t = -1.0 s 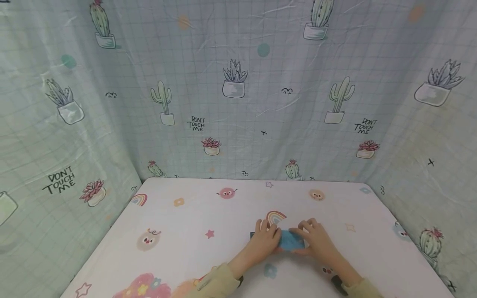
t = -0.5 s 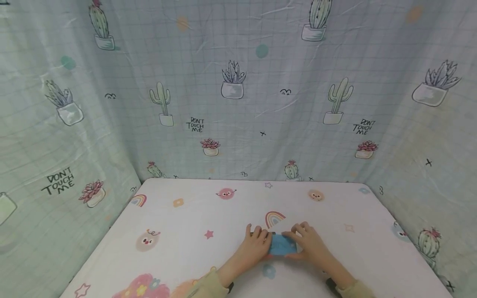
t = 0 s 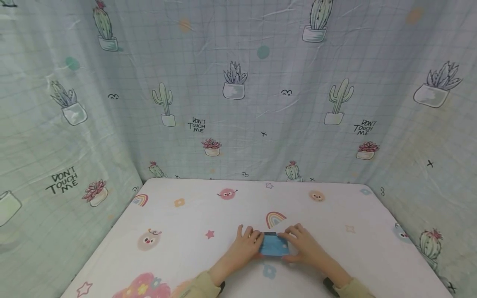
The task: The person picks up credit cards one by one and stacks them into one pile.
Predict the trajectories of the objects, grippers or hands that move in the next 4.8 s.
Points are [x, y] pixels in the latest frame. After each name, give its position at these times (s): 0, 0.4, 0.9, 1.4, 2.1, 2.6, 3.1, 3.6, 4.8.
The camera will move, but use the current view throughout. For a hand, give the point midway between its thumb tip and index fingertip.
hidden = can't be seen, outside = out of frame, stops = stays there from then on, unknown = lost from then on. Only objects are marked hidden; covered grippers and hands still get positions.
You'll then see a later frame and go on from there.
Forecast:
light blue credit card: [274, 246] [269, 240] [265, 239] stops
left hand: [262, 245] [258, 241] [255, 241] stops
right hand: [279, 248] [276, 243] [272, 240] stops

